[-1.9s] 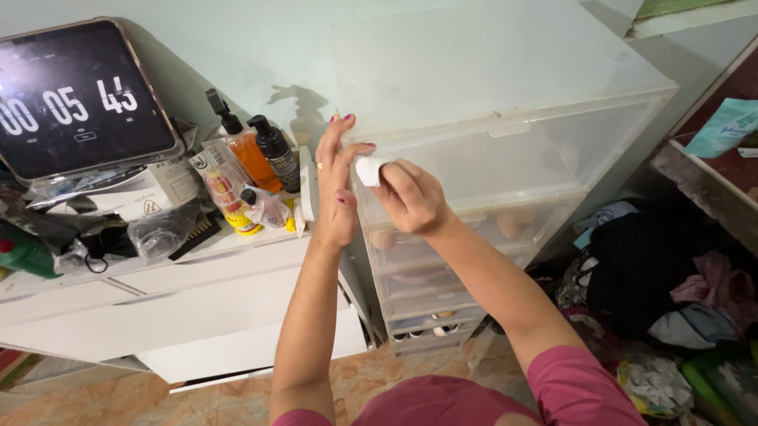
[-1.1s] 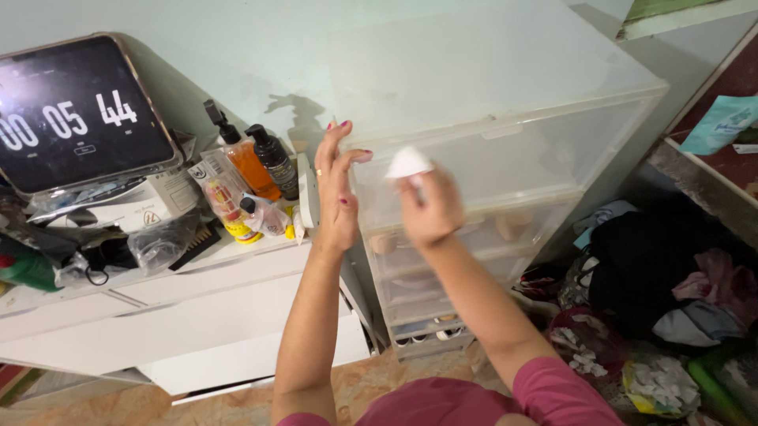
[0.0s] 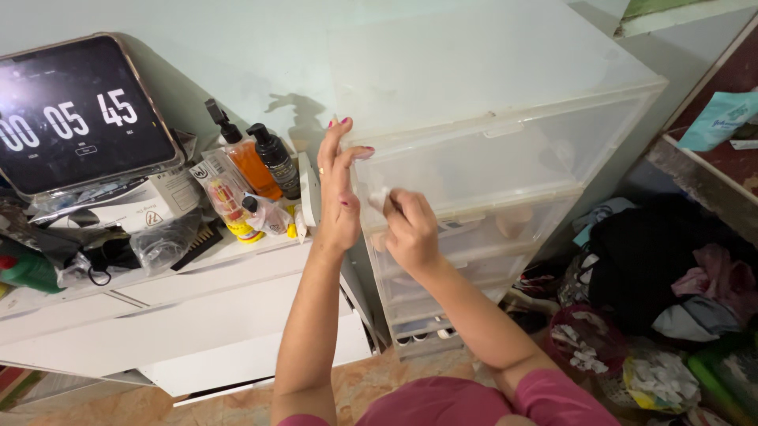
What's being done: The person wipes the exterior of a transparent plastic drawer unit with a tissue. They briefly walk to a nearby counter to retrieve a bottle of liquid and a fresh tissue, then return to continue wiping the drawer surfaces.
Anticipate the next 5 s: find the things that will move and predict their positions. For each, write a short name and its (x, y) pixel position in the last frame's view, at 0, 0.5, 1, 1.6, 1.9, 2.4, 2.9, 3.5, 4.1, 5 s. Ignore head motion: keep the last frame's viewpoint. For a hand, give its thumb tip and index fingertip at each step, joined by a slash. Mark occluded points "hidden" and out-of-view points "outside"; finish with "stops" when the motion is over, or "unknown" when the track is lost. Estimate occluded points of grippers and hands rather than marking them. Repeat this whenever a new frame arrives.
white crumpled tissue: (380, 199) (353, 170) (513, 135) (600, 165) (562, 209) (518, 194) (530, 191) (642, 220) (515, 192) (497, 197)
clear plastic flip door: (500, 159) (500, 159) (500, 159) (500, 159) (508, 184) (506, 188) (501, 190) (497, 196) (489, 199) (494, 184)
left hand: (341, 195)/(370, 150) (337, 196)/(373, 149) (384, 163)/(376, 152) (380, 172)/(374, 162) (377, 204)/(376, 193) (382, 215)/(383, 211) (381, 220)/(385, 211) (379, 219)/(381, 210) (377, 221)/(379, 215) (379, 206)/(381, 202)
right hand: (393, 215)/(381, 193) (368, 183)/(374, 179) (519, 139)/(535, 136) (598, 166)/(604, 157) (559, 199)/(567, 196) (529, 193)/(525, 194) (546, 194)/(542, 189) (636, 238)/(627, 207) (533, 198)/(541, 190) (506, 187)/(516, 190)

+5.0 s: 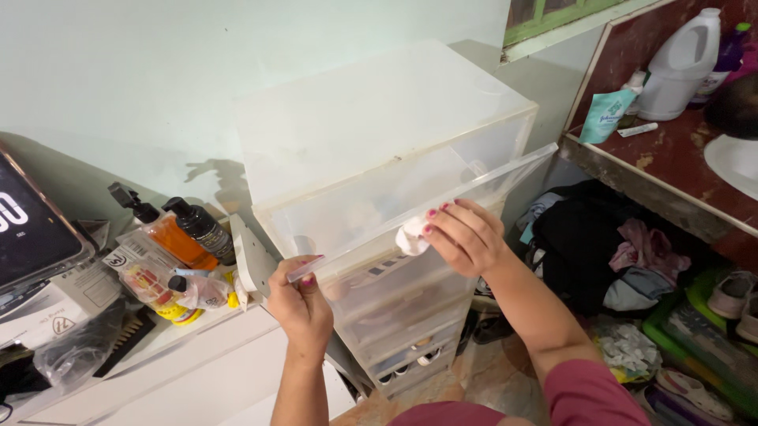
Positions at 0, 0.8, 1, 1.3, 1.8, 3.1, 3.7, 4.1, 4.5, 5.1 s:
white crumpled tissue: (413, 235) (578, 219) (531, 257) (525, 310) (594, 292) (464, 268) (420, 267) (467, 351) (533, 147) (423, 101)
clear plastic flip door: (412, 221) (423, 262) (427, 288) (432, 288) (408, 207) stops
clear plastic flip door: (397, 272) (397, 272) (397, 272) (397, 272) (397, 272) (397, 272) (404, 268) (422, 303) (422, 325) (422, 328)
left hand: (304, 267)/(304, 263) (329, 314)/(328, 320) (357, 345)/(347, 346) (350, 342)/(344, 348) (301, 232)/(261, 206) (362, 278)/(363, 262) (367, 308)/(364, 285) (376, 351)/(375, 332) (388, 402)/(392, 388) (391, 401)/(392, 386)
right hand: (421, 224)/(427, 227) (566, 213)/(577, 213) (543, 259)/(548, 249) (543, 304)/(548, 300) (598, 292)/(609, 285) (480, 253)/(464, 246) (422, 253)/(418, 264) (460, 327)/(456, 337) (530, 160)/(526, 145) (454, 173)/(453, 167)

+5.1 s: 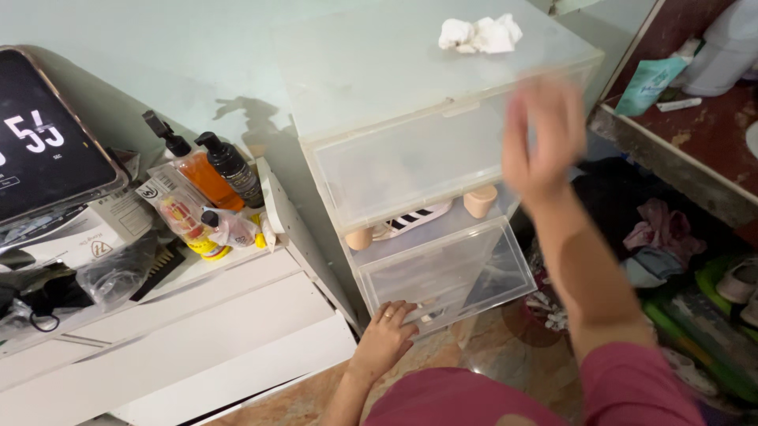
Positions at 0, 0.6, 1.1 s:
left hand: (412, 341)/(413, 327) (387, 228)/(360, 220) (386, 226)/(379, 216)
right hand: (518, 109)/(519, 101) (472, 205)/(488, 180) (475, 202)/(506, 175)

